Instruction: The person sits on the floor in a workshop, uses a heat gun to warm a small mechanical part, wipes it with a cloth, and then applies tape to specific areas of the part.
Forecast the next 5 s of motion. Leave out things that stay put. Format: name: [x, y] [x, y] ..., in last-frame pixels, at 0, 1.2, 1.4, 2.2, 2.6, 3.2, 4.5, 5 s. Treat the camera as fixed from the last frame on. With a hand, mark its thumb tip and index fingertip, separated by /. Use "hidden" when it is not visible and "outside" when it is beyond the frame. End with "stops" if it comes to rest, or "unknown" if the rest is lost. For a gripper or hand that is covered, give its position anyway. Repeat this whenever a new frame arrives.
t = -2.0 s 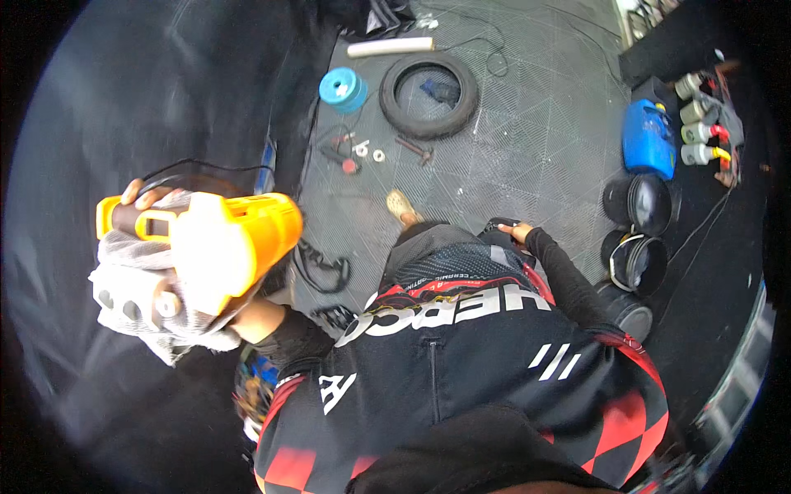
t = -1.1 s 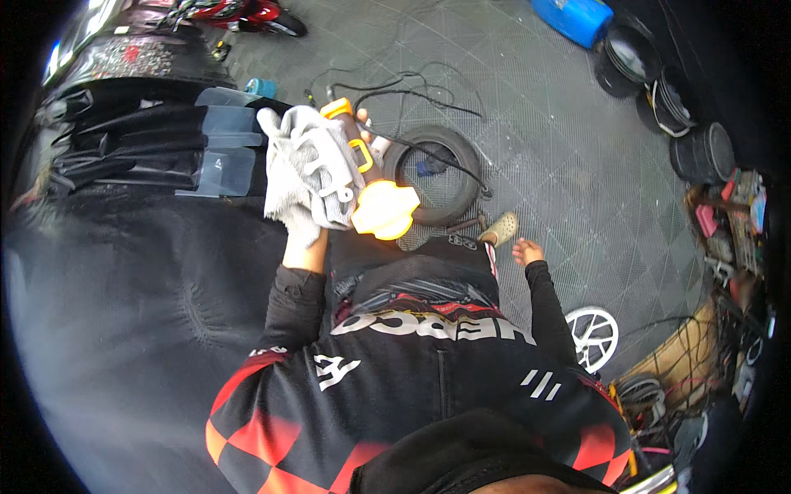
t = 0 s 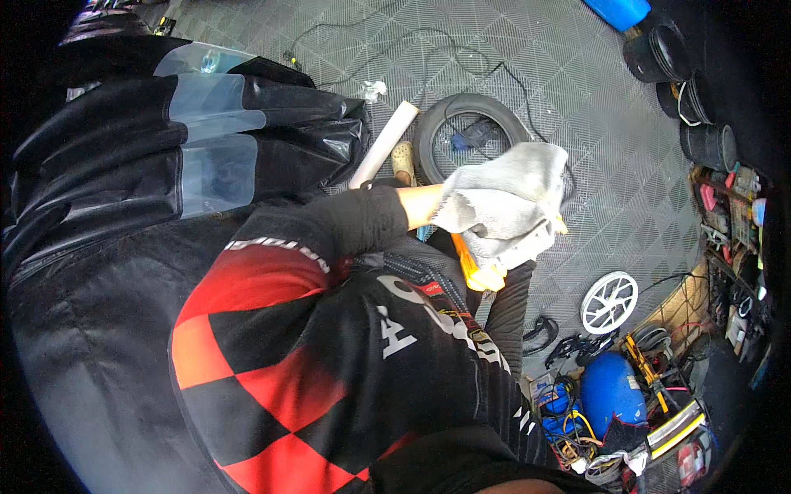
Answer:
yellow heat gun: [482, 269] [481, 149] [485, 148] [457, 148] stops
grey cloth: [507, 204] [464, 127] [473, 132] [461, 124] stops
tray of polishing supplies: hidden hidden hidden hidden [256, 104] [248, 100] [302, 80] [295, 91]
white power strip: hidden hidden hidden hidden [270, 123] hidden hidden [316, 101]
left hand: [496, 162]/[505, 177] [483, 142]/[480, 139] [483, 140]/[480, 137] [378, 46]/[377, 41] [290, 134]/[286, 138] [268, 98]/[262, 93] [319, 95]/[324, 92] [285, 123]/[292, 127]
right hand: [532, 228]/[524, 222] [528, 196]/[523, 195] [522, 187]/[519, 184] [499, 187]/[500, 188] [490, 187]/[491, 189] [530, 224]/[533, 214] [465, 183]/[464, 191] [421, 80]/[420, 76]

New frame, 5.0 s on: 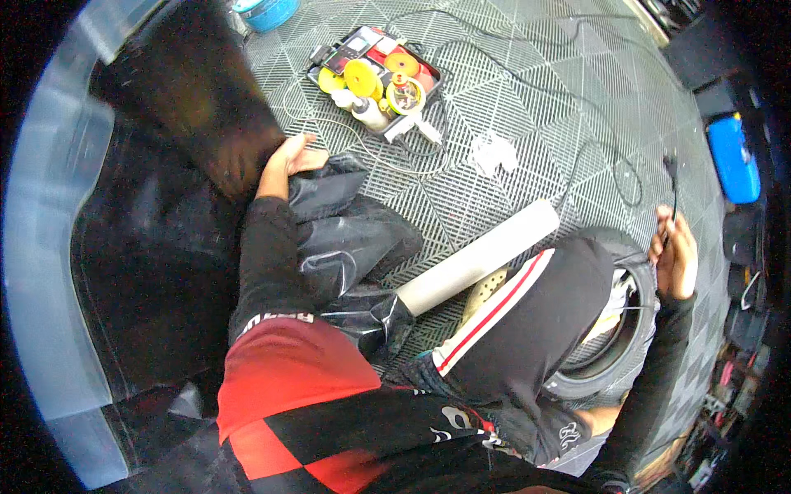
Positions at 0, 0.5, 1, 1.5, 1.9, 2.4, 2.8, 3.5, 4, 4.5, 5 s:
white power strip: [402, 126] [402, 126] [402, 126] [402, 126] [402, 126] [402, 126] [393, 125] [397, 125] [360, 111] [413, 169] [413, 169]
left hand: [309, 139]/[315, 150] [344, 156]/[326, 141] [340, 162]/[327, 145] unknown
right hand: [676, 216]/[662, 202] [460, 140]/[468, 137] [413, 167]/[422, 169] [415, 151]/[418, 153] [415, 148]/[418, 151] [404, 143]/[404, 146] [400, 142]/[400, 144] [393, 140]/[398, 141] [594, 227]/[606, 203] [556, 459]/[571, 455] [572, 404]/[582, 410]

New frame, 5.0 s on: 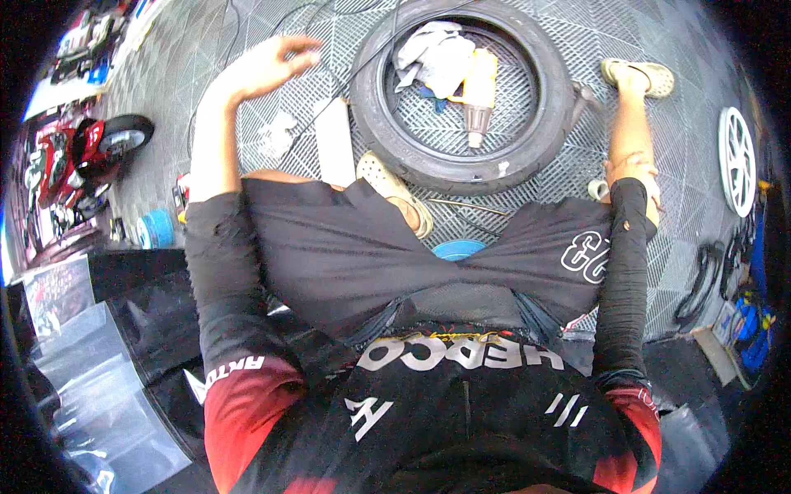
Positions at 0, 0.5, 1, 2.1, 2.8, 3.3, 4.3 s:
yellow heat gun: [480, 86] [480, 86] [480, 86] [451, 70] [683, 134] [737, 241] [707, 299]
grey cloth: [433, 57] [433, 57] [433, 57] [408, 38] [499, 160] [423, 246] [443, 281]
silver brake caliper: hidden hidden hidden hidden [463, 112] [434, 289] [505, 269]
left hand: [315, 55]/[318, 44] [302, 99]/[302, 91] [366, 101]/[359, 85] [419, 29]/[411, 36] [349, 108]/[486, 79] [353, 255]/[398, 220] [377, 326]/[394, 318]
right hand: [572, 151]/[601, 139] [513, 142]/[536, 120] [517, 179]/[537, 162] [438, 78]/[446, 73] [721, 154]/[689, 100] unknown

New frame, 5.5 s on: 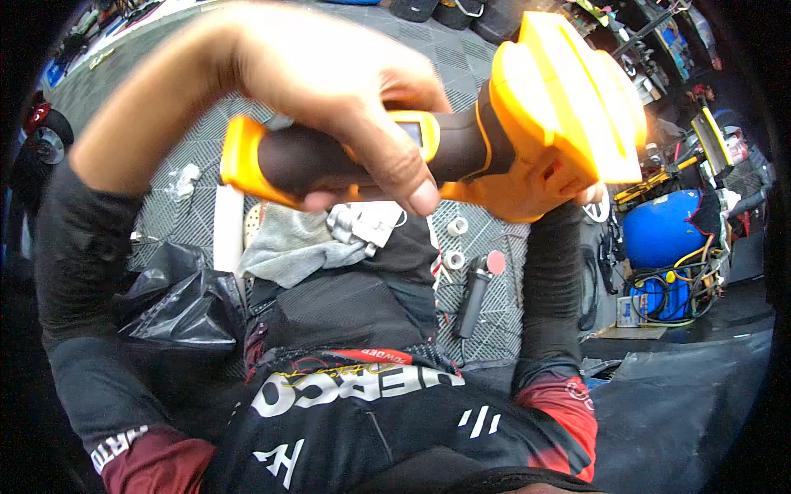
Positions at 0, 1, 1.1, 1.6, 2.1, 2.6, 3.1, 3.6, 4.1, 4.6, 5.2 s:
yellow heat gun: [538, 123] [569, 196] [564, 193] [681, 297] [586, 241] [493, 253] [536, 244] [534, 258] [477, 254] [495, 196] [525, 189]
grey cloth: [294, 243] [294, 243] [294, 243] [294, 243] [301, 222] [303, 222] [316, 251] stops
left hand: [410, 217]/[383, 178] [526, 294]/[520, 206] [525, 297]/[526, 208] [238, 248]/[224, 235] [266, 251]/[255, 245] [243, 255]/[260, 249] [300, 134]/[356, 140] [307, 148]/[348, 153] [280, 158]/[312, 162] [266, 155]/[300, 143] [255, 152]/[293, 132]
right hand: [593, 130]/[524, 45] [589, 308]/[531, 206] [586, 258]/[535, 201] [685, 277]/[676, 230] [587, 308]/[594, 249] [501, 314]/[497, 264] [531, 307]/[533, 266] [530, 320]/[531, 271] [489, 314]/[475, 273] [554, 264]/[482, 239] [588, 263]/[507, 261]

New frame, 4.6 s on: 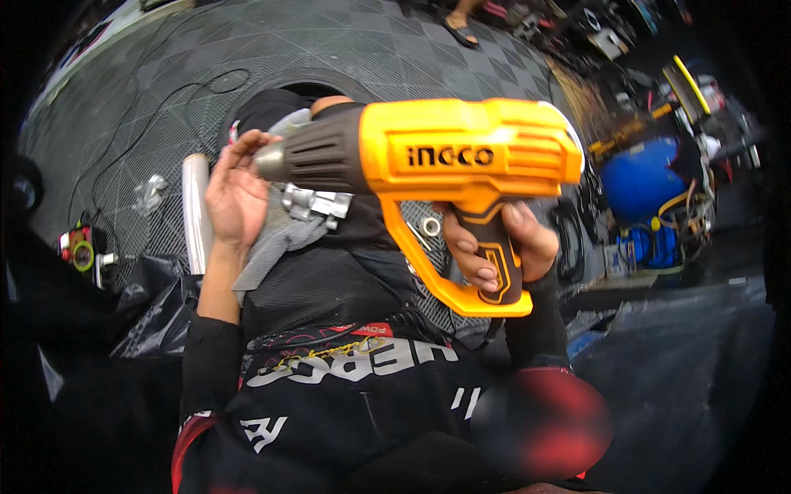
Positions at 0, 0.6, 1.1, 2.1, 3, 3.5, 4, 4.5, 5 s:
yellow heat gun: [445, 151] [470, 137] [457, 148] [490, 149] [477, 160] [465, 169] [454, 164] stops
left hand: [224, 150]/[256, 133] [213, 149]/[248, 124] [208, 145]/[242, 120] [320, 209]/[274, 101] [228, 101]/[299, 94] [228, 108]/[281, 95] [239, 111]/[284, 100] [226, 115]/[268, 102] [218, 119]/[255, 101]
right hand: [518, 214]/[440, 198] [557, 210]/[463, 216] [555, 209]/[450, 199] [560, 218]/[485, 192] [554, 242]/[474, 191] [558, 245]/[465, 189] [547, 247]/[434, 206] [540, 236]/[431, 218] [542, 230]/[432, 218]

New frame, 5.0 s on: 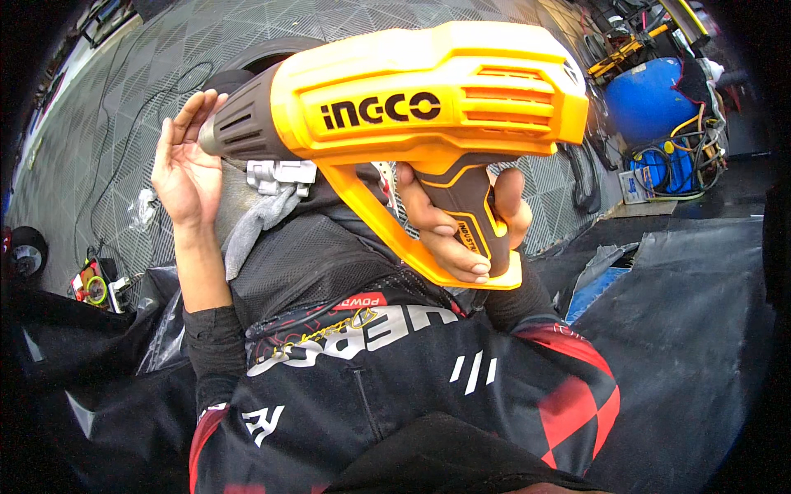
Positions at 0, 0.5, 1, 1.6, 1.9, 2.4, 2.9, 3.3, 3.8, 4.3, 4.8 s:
yellow heat gun: [402, 101] [446, 103] [419, 131] [399, 121] [400, 131] [416, 113] [548, 75] [443, 118] [387, 132] [420, 131] [385, 126]
grey cloth: [253, 220] [253, 220] [253, 220] [253, 220] [253, 220] [253, 220] [253, 220] [253, 220] [242, 209] stops
silver brake caliper: [281, 175] [281, 175] [281, 175] [281, 175] [281, 175] [281, 175] [295, 147] [275, 155] stops
left hand: [165, 125]/[196, 94] [166, 123]/[199, 93] [180, 121]/[217, 97] [184, 123]/[217, 102] [185, 125]/[217, 104] [223, 130]/[235, 105] [288, 186]/[282, 164] [249, 183]/[245, 168] [255, 131]/[257, 115] [244, 128]/[232, 100] [243, 130]/[231, 106]
right hand: [534, 161]/[389, 168] [545, 156]/[444, 156] [521, 196]/[434, 175] [501, 188]/[422, 174] [504, 178]/[429, 177] [525, 189]/[444, 161] [634, 172]/[549, 119] [558, 169]/[461, 149] [488, 168]/[441, 215] [530, 168]/[444, 161] [502, 149]/[449, 192]

